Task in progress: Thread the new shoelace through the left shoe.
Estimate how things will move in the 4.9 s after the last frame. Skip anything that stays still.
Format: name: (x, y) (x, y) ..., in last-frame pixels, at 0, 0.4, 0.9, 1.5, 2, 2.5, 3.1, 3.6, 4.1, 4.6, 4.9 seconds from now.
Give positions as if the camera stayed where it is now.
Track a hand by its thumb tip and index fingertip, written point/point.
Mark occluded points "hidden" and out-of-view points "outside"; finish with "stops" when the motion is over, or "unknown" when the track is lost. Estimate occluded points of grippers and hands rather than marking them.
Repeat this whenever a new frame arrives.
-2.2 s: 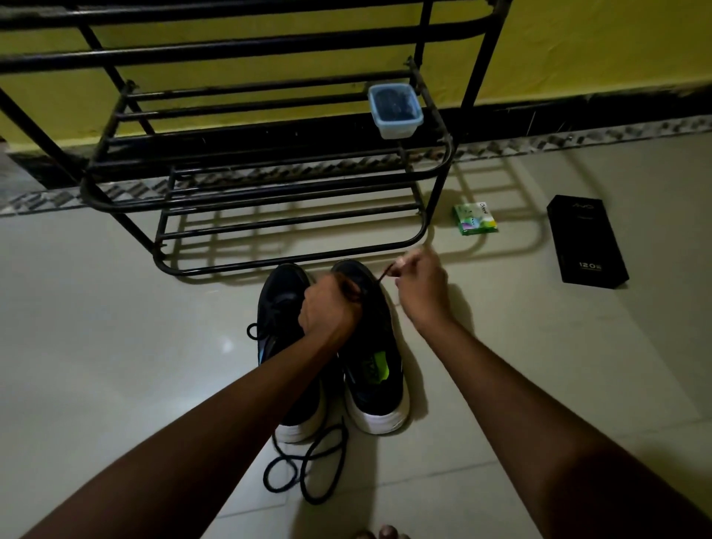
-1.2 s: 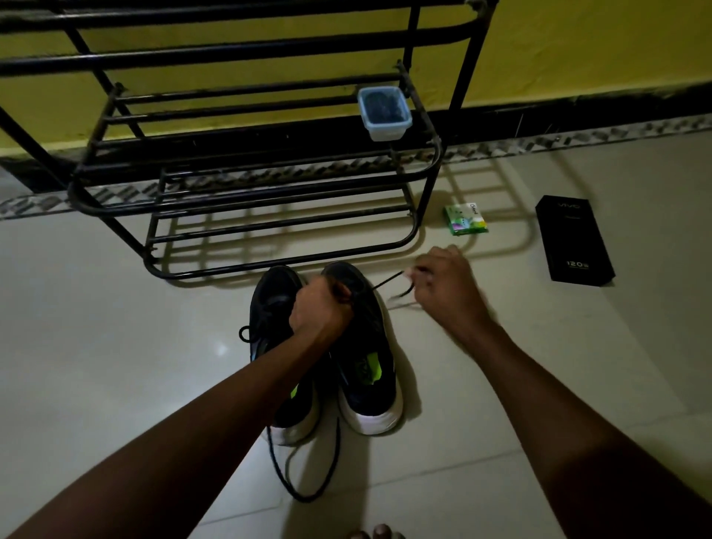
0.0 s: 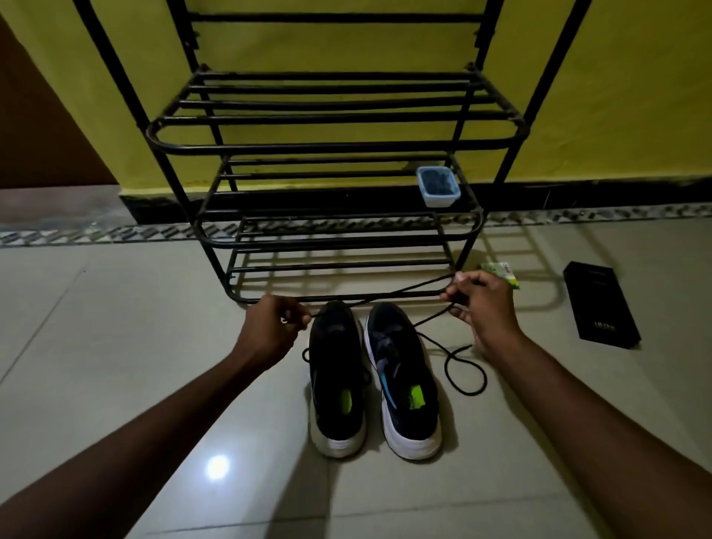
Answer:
black shoelace: (434, 317) (451, 376) (447, 346) (461, 344) (462, 351) (456, 346) (453, 352) stops
left hand: (303, 321)/(308, 326) (359, 312)/(358, 308) (405, 354)/(390, 327) (390, 340)/(379, 347) (387, 341)/(379, 346) (384, 344)/(386, 347) (382, 341)/(387, 337) (386, 340)/(386, 344) (388, 339)/(386, 339) (385, 338)/(381, 343) (372, 331)/(374, 334)
right hand: (457, 276)/(454, 283) (394, 322)/(391, 288) (421, 298)/(424, 306) (392, 338)/(392, 336) (391, 337)/(389, 336) (389, 339)/(386, 335) (398, 343)/(390, 338) (391, 336)/(387, 335) stops

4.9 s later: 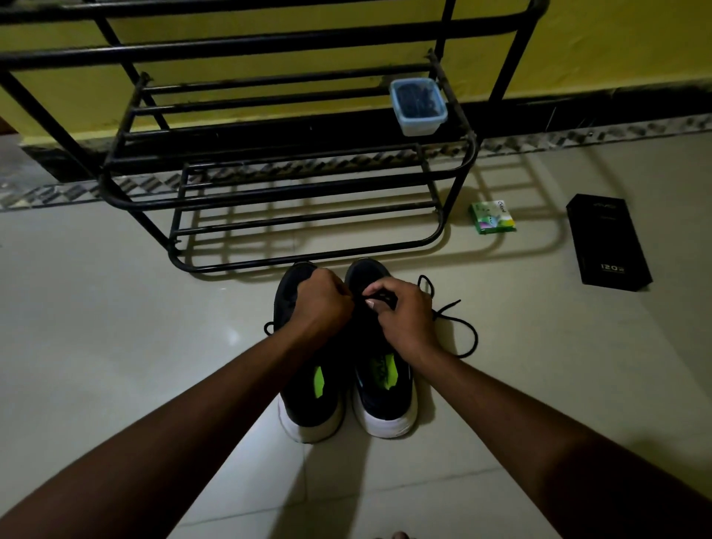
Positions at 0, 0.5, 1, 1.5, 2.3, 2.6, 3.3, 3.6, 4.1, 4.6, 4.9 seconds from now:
black shoelace: (439, 315) (441, 315) (454, 319) (450, 325) (333, 296) (339, 293) (363, 223) (333, 222) (364, 172) (353, 150) (359, 147)
left hand: (345, 297)/(348, 301) (353, 290)/(347, 297) (328, 247)/(330, 249) (317, 229)/(311, 240) (341, 240)/(349, 235) (325, 206)/(340, 186) (295, 29)/(376, 39) (328, 4)/(331, 59) outside outside outside
right hand: (371, 301)/(363, 296) (370, 304)/(366, 294) (385, 333)/(396, 318) (392, 338)/(396, 321) (416, 326)/(412, 319) (419, 296)/(419, 297) (483, 153)/(429, 120) (453, 73)/(445, 101) outside outside outside

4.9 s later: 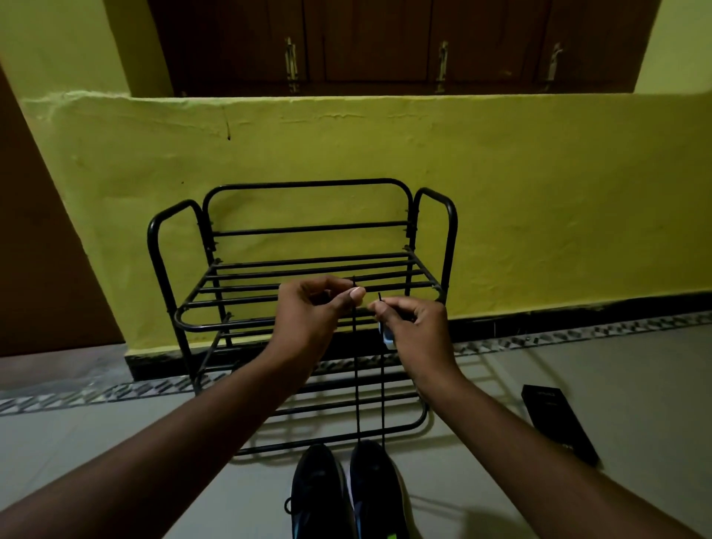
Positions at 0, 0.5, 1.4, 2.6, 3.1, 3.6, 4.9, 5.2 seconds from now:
black shoelace: (358, 372) (392, 398) (379, 467) (360, 368) (364, 356) (362, 353) (415, 446) (402, 468)
left hand: (359, 291)/(357, 288) (351, 306)/(352, 310) (358, 475)/(353, 463) (358, 294)/(358, 297) (364, 285)/(364, 291) (362, 286)/(362, 292) (363, 401)/(363, 404) (357, 456)/(359, 454)
right hand: (377, 301)/(374, 300) (390, 323)/(393, 319) (391, 469)/(378, 465) (392, 294)/(393, 292) (381, 290)/(393, 279) (374, 291)/(388, 282) (390, 375)/(389, 370) (390, 426)/(388, 418)

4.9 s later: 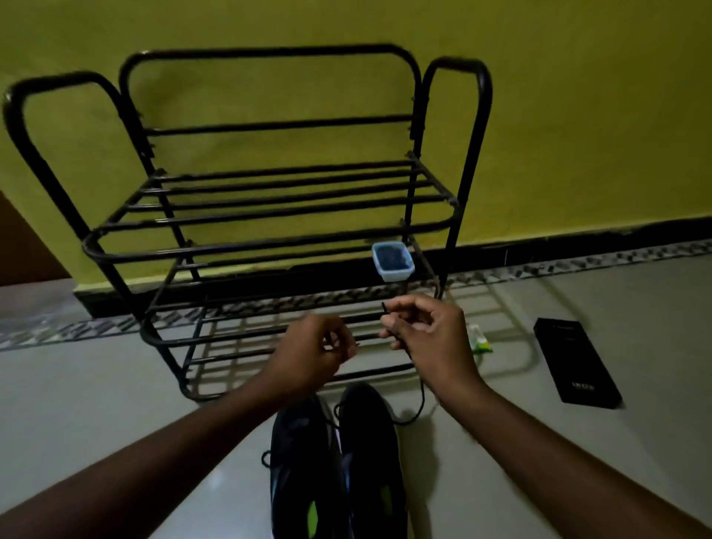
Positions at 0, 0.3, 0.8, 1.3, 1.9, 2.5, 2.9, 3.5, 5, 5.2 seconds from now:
black shoelace: (418, 406) (400, 420) (389, 401) (386, 392) (384, 387) (392, 384) stops
left hand: (352, 348)/(352, 353) (346, 405)/(348, 403) (354, 426)/(356, 417) (322, 396)/(328, 391) (379, 458)/(367, 424) (347, 425)/(342, 425) (357, 425)/(346, 428) (342, 422)/(341, 428) (340, 418)/(347, 421) (344, 422)/(350, 423)
right hand: (388, 317)/(386, 311) (386, 373)/(383, 364) (397, 398)/(395, 392) (398, 409)/(396, 402) (378, 416)/(374, 414) (364, 425)/(354, 421) (367, 421)/(356, 425) (367, 432)/(360, 439) (364, 423)/(359, 419) (367, 425)/(368, 420)

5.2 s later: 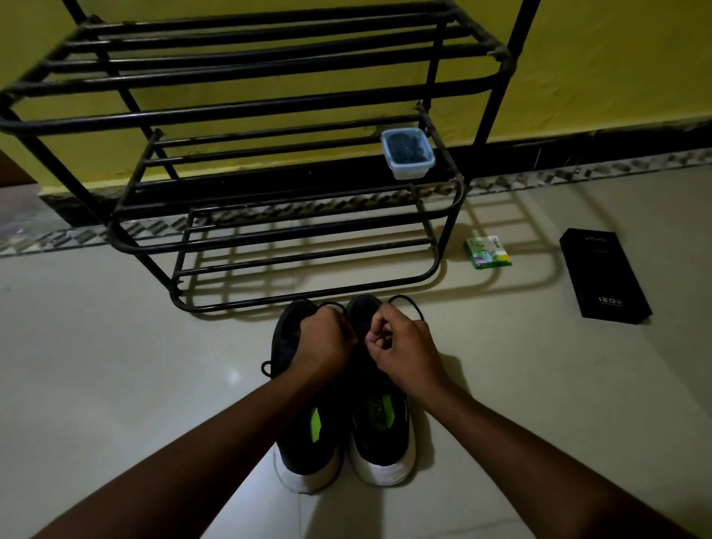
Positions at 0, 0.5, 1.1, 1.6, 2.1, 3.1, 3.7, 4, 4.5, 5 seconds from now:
black shoelace: (403, 300) (419, 329) (332, 310) (337, 307) (339, 307) (329, 273) (332, 279) (345, 298) (361, 292) (364, 288)
left hand: (347, 335)/(354, 337) (339, 312)/(344, 297) (322, 255)/(331, 286) (347, 321)/(328, 333) (333, 330)/(328, 322) (306, 275)/(312, 270) (258, 320)/(256, 323) (298, 306)/(293, 317) (361, 331)/(357, 334) (364, 340)/(367, 347)
right hand: (372, 339)/(374, 335) (377, 376)/(391, 358) (390, 374)/(392, 359) (391, 381)/(393, 360) (379, 369)/(390, 360) (346, 280)/(343, 283) (378, 256)/(376, 257) (378, 306)/(383, 296) (373, 358)/(380, 339) (392, 351)/(387, 337)

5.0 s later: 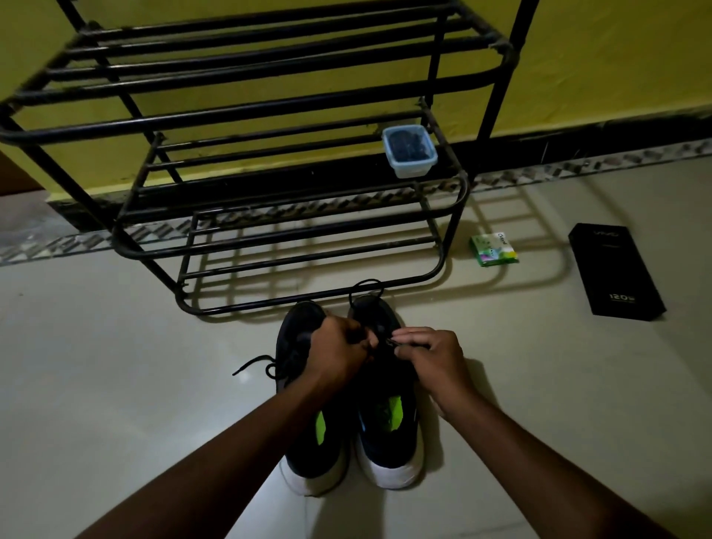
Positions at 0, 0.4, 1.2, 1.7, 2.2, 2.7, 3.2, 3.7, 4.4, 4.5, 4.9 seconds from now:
black shoelace: (367, 289) (368, 288) (368, 288) (418, 312) (424, 324) (403, 315) (409, 302) (393, 284) (406, 317) (406, 316) (389, 315)
left hand: (368, 342)/(371, 349) (377, 339)/(376, 343) (376, 341)/(380, 345) (376, 350)/(365, 331) (372, 342)/(346, 326) (373, 341)/(346, 327) (403, 334)/(391, 296) (354, 270)/(361, 268) (382, 373)/(371, 342) (371, 362)/(365, 359) (350, 348)/(353, 351)
right hand: (397, 352)/(391, 338) (399, 353)/(392, 338) (397, 339)/(390, 337) (428, 302)/(428, 299) (435, 294)/(427, 299) (407, 308)/(420, 314) (409, 278)/(417, 287) (443, 304)/(433, 309) (415, 337)/(419, 334) (410, 340)/(414, 338) (380, 344)/(388, 335)

